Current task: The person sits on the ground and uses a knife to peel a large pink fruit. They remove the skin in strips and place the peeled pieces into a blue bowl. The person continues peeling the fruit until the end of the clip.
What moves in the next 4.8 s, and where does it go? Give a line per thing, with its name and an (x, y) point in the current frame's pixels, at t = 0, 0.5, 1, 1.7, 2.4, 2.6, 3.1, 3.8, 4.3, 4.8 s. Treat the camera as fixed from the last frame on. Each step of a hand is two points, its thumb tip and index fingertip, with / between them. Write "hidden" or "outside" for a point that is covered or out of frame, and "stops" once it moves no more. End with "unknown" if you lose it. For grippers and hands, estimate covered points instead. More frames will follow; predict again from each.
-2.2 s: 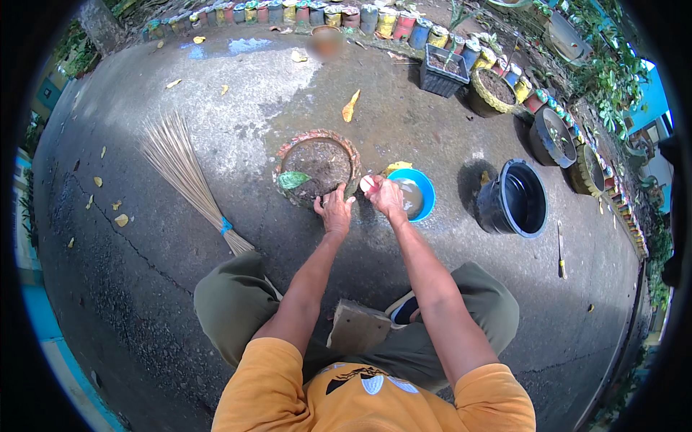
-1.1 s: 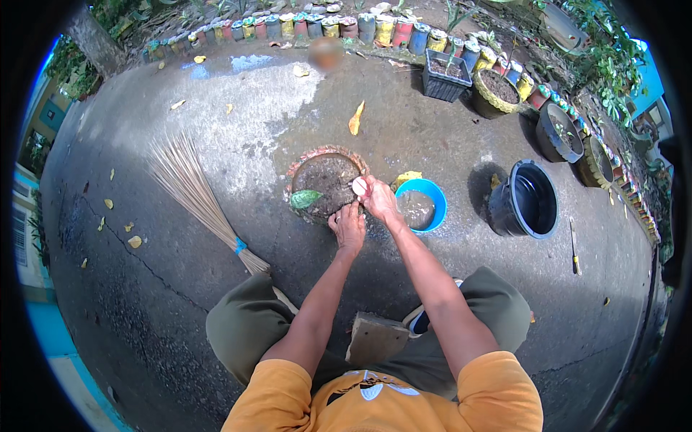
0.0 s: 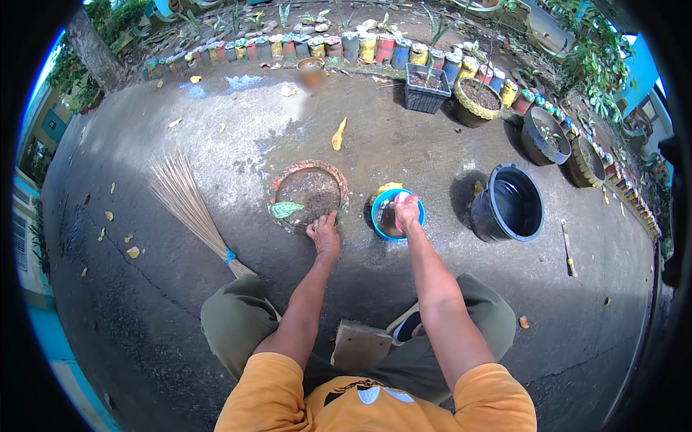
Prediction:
pink scrub brush: (402, 202) (388, 223) (388, 227) (404, 196) (320, 182) (314, 199) (315, 202) (308, 206) (308, 210) (324, 208)
left hand: (332, 228)/(335, 212) (332, 227)/(331, 212) (330, 226)/(328, 214) (301, 179)/(306, 173) (313, 170)/(313, 169) (317, 173)/(313, 167) (318, 173)/(314, 166) (307, 172)/(305, 167) (303, 165)/(302, 163) (300, 164)/(299, 163)
right hand: (391, 204)/(410, 193) (390, 209)/(395, 209) (396, 215)/(395, 215) (395, 195)/(403, 196) (323, 193)/(321, 185) (324, 210)/(317, 201) (323, 210)/(316, 205) (313, 213)/(307, 208) (312, 222)/(306, 217) (321, 220)/(318, 213)

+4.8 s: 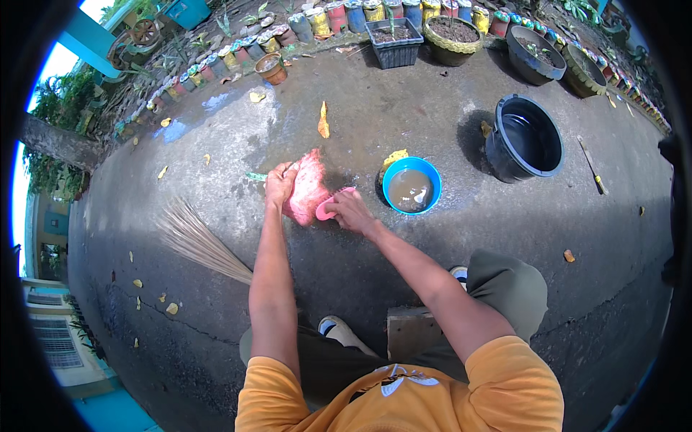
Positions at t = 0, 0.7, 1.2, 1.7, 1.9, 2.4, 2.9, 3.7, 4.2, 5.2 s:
pink scrub brush: (334, 204) (410, 189) (373, 158) (304, 190) (330, 173) (328, 175) (312, 197) (315, 198) (309, 209) (341, 201)
left hand: (293, 168)/(292, 167) (297, 169)/(298, 164) (306, 166)/(307, 165) (292, 173)/(295, 176) (298, 172)/(299, 171) (299, 170)/(299, 167) (301, 167)/(299, 166) (300, 163)/(297, 162) (293, 165)/(291, 164) (284, 167)/(284, 166)
right hand: (335, 217)/(329, 212) (404, 186)/(406, 186) (367, 163)/(376, 155) (306, 201)/(298, 196) (329, 182)/(327, 175) (320, 187)/(319, 179) (312, 209)/(310, 200) (316, 212)/(311, 204) (314, 220)/(309, 212) (340, 212)/(335, 207)

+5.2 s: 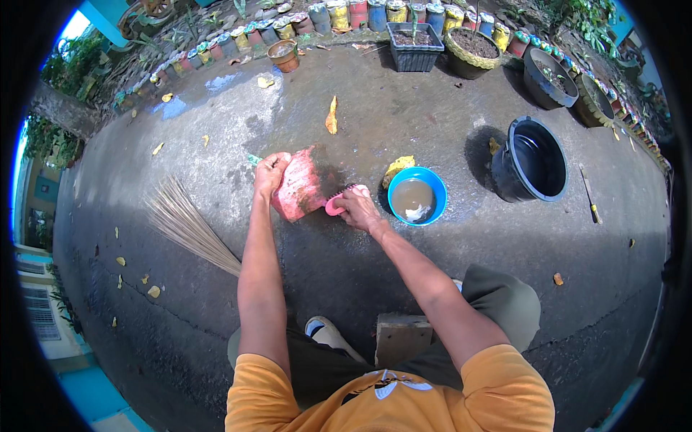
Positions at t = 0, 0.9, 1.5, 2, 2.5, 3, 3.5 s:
pink scrub brush: (343, 201) (395, 161) (291, 191) (301, 196) (319, 187) (331, 199) (327, 209)
right hand: (340, 212)/(336, 206) (384, 162)/(396, 158) (294, 206)/(287, 200) (300, 209)/(296, 197) (318, 195)/(316, 186) (330, 207)/(329, 199) (325, 224)/(322, 215)

